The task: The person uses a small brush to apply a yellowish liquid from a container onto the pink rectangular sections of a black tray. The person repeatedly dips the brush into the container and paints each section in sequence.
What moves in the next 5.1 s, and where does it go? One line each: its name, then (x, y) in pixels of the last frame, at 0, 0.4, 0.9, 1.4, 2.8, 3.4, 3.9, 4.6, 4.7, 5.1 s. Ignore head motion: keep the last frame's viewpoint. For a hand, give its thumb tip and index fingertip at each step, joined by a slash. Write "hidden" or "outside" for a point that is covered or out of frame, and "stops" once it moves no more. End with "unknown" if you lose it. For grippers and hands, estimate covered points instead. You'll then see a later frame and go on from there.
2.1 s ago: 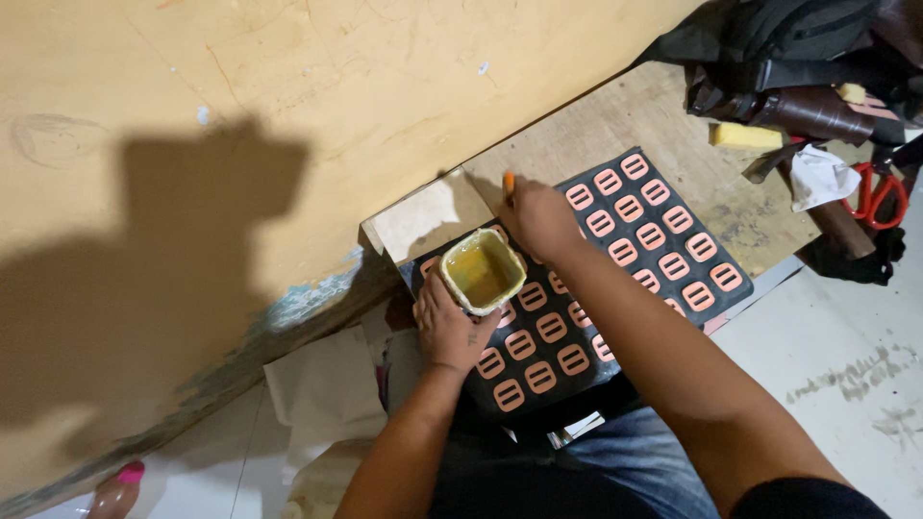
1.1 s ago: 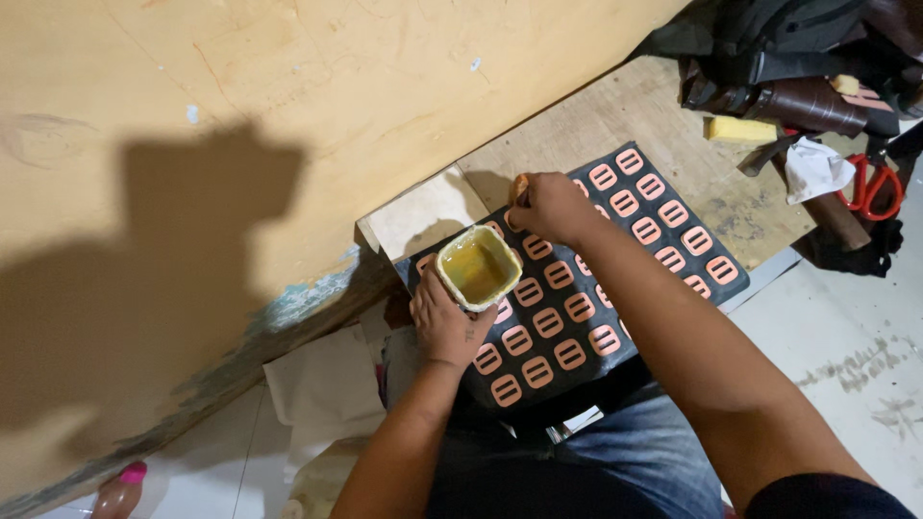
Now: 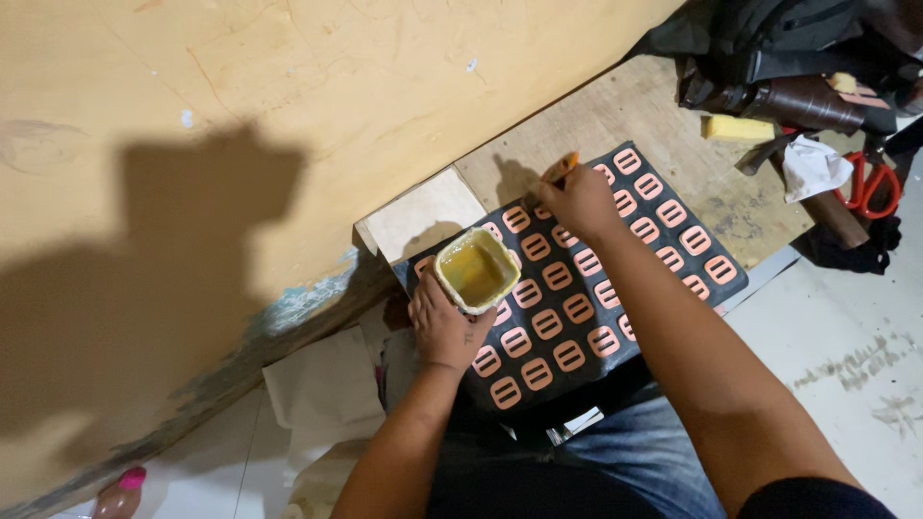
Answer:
small orange-handled brush: (555, 174) (535, 206) (537, 207) (558, 238) hidden hidden (656, 277) (628, 228) (626, 218) (635, 226)
left hand: (495, 304)/(428, 260) (495, 304)/(428, 259) (496, 305)/(430, 260) (494, 300)/(429, 256) (466, 357)/(412, 331) (461, 359)/(411, 332) (445, 362)/(409, 337) (471, 341)/(418, 298) (472, 350)/(417, 302) (472, 352)/(416, 299)
right hand: (531, 184)/(544, 185) (512, 212)/(532, 213) (515, 216)/(526, 213) (537, 243)/(541, 240) outside/(921, 452) outside/(876, 342) (651, 263)/(632, 270) (611, 221)/(623, 237) (605, 215)/(616, 233) (630, 204)/(622, 226)

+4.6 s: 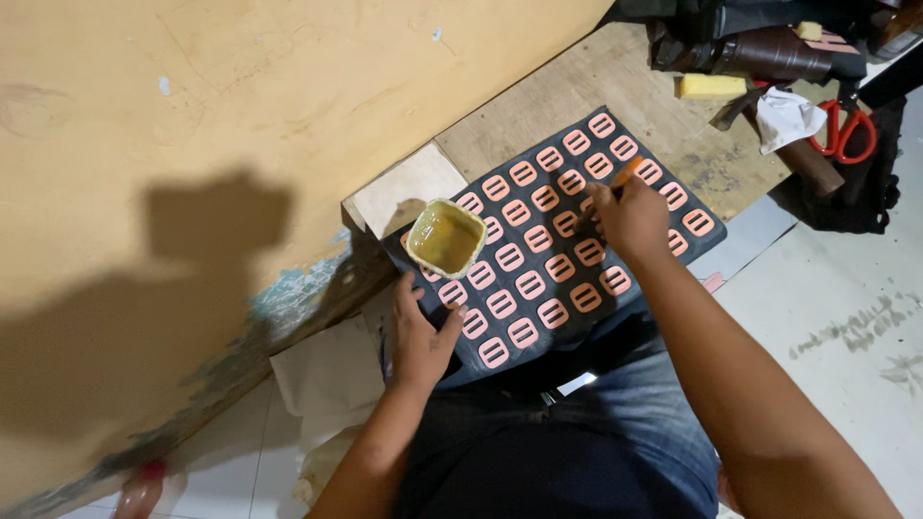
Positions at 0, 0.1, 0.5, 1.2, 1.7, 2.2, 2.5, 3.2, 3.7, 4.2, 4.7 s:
small orange-handled brush: (609, 190) (605, 181) (617, 190) (565, 180) (534, 173) (551, 180) (548, 181) (659, 228) (612, 221) (530, 198) (552, 164)
left hand: (462, 310)/(409, 272) (464, 320)/(409, 277) (464, 321)/(407, 273) (470, 326)/(419, 272) (475, 326)/(421, 274) (471, 325)/(422, 273) (471, 324)/(421, 273) (470, 308)/(403, 269) (471, 275)/(397, 241) (469, 274)/(395, 228) (473, 272)/(414, 225)
right hand: (591, 184)/(604, 200) (585, 180)/(598, 197) (610, 168)/(605, 192) (552, 171)/(558, 186) (516, 173)/(532, 186) (532, 177)/(552, 185) (528, 176)/(544, 191) (673, 211)/(654, 226) (611, 223)/(613, 220) (522, 207)/(524, 197) (548, 150)/(543, 161)

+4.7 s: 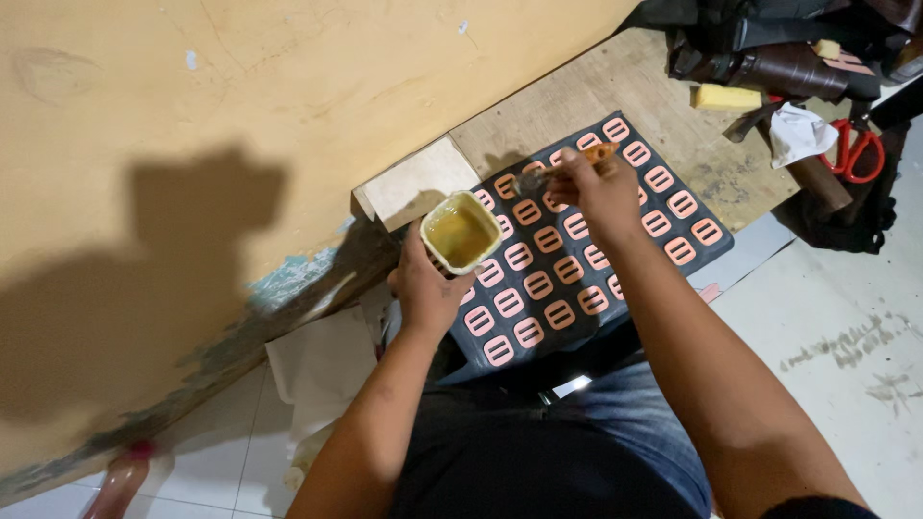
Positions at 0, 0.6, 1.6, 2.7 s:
small orange-handled brush: (565, 166) (538, 211) (499, 170) (526, 179)
square plastic container of yellowish liquid: (460, 232) (457, 228) (434, 238) (435, 238)
left hand: (480, 269)/(423, 218) (475, 261)/(409, 214) (459, 274)/(391, 231) (460, 273)/(394, 230)
right hand: (563, 151)/(557, 162) (531, 233)/(533, 217) (478, 174)/(497, 168) (510, 183)/(524, 184)

